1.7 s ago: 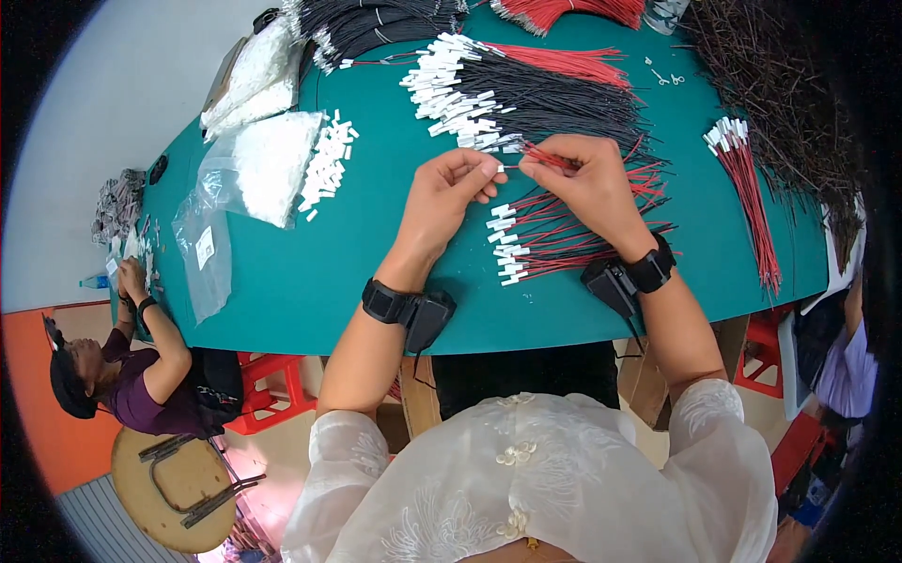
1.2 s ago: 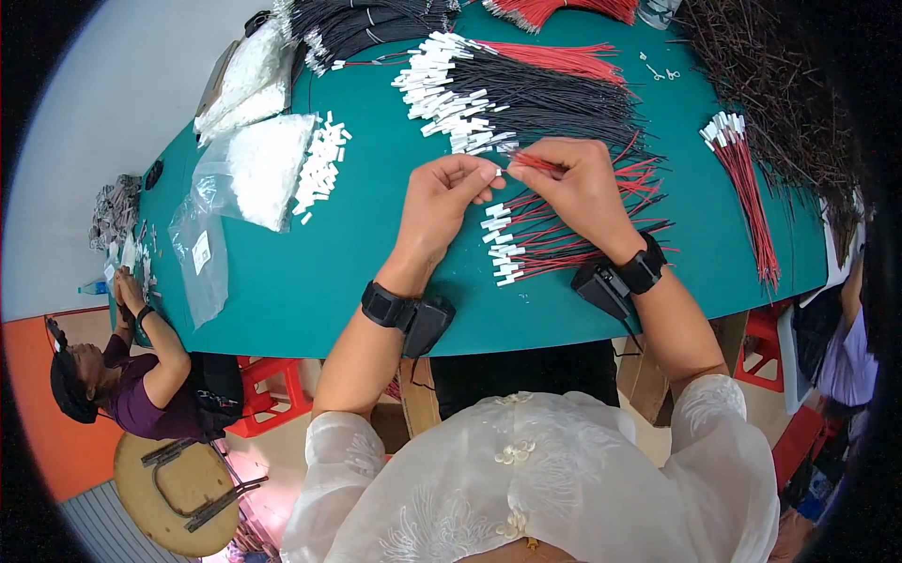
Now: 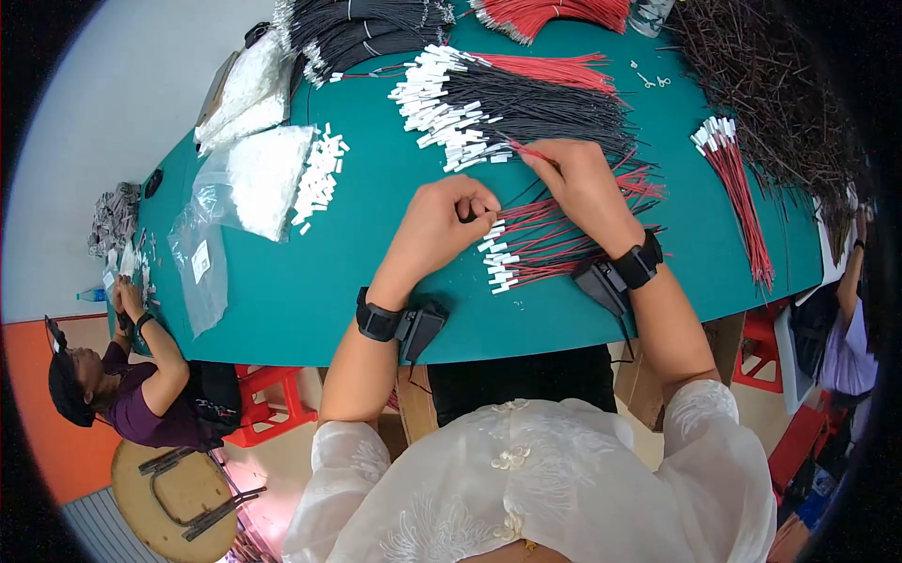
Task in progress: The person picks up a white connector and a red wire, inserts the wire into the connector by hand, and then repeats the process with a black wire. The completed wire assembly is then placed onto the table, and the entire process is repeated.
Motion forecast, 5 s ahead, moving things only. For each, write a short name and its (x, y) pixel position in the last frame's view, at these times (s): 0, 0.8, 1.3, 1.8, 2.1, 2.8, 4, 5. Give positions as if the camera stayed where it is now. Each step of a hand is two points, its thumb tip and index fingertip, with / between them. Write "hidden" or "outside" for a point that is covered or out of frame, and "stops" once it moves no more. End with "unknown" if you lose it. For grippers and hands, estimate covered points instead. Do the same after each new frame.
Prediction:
bunch of red wires: (533, 153) (528, 163) (529, 166) (531, 167) (528, 171) (522, 179) (531, 178) (539, 165)
left hand: (494, 212)/(489, 212) (482, 196)/(481, 182) unknown
right hand: (527, 160)/(529, 147) (529, 179)/(529, 162) (524, 176)/(528, 164) (526, 175)/(530, 166) (522, 179)/(524, 168) (516, 185)/(517, 172) (510, 184)/(520, 181) (518, 172)/(523, 167)

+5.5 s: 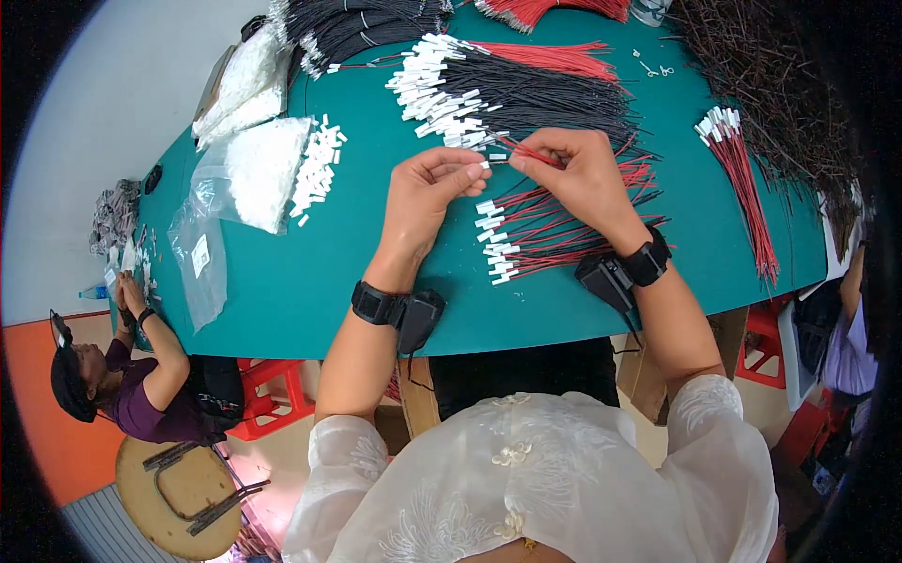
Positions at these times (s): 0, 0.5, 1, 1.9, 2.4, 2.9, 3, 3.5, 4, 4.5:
bunch of red wires: (537, 155) (539, 159) (532, 160) (535, 141) (523, 151) (520, 164) (522, 163) (534, 153) (532, 160) (527, 164)
black wire with white connector: (485, 165) (487, 165) (492, 171) (497, 205) (486, 206) stops
black wire with white connector: hidden hidden hidden hidden (458, 157) (479, 168) (483, 170) (482, 166) (483, 170) (489, 178)
left hand: (478, 166)/(481, 157) (480, 167)/(482, 159) (484, 171)/(487, 162) (490, 200)/(487, 190) (454, 174)/(450, 164) (480, 170)/(481, 161) (480, 171)/(482, 163) (480, 169)/(482, 158) (485, 177)/(482, 163) (487, 185)/(484, 173)
right hand: (516, 161)/(523, 157) (515, 166)/(521, 159) (513, 167)/(517, 158) (533, 151)/(535, 146) (518, 160)/(527, 160) (508, 172)/(515, 171) (508, 171)/(513, 168) (515, 160)/(521, 154) (512, 165)/(516, 154) (511, 171)/(512, 158)

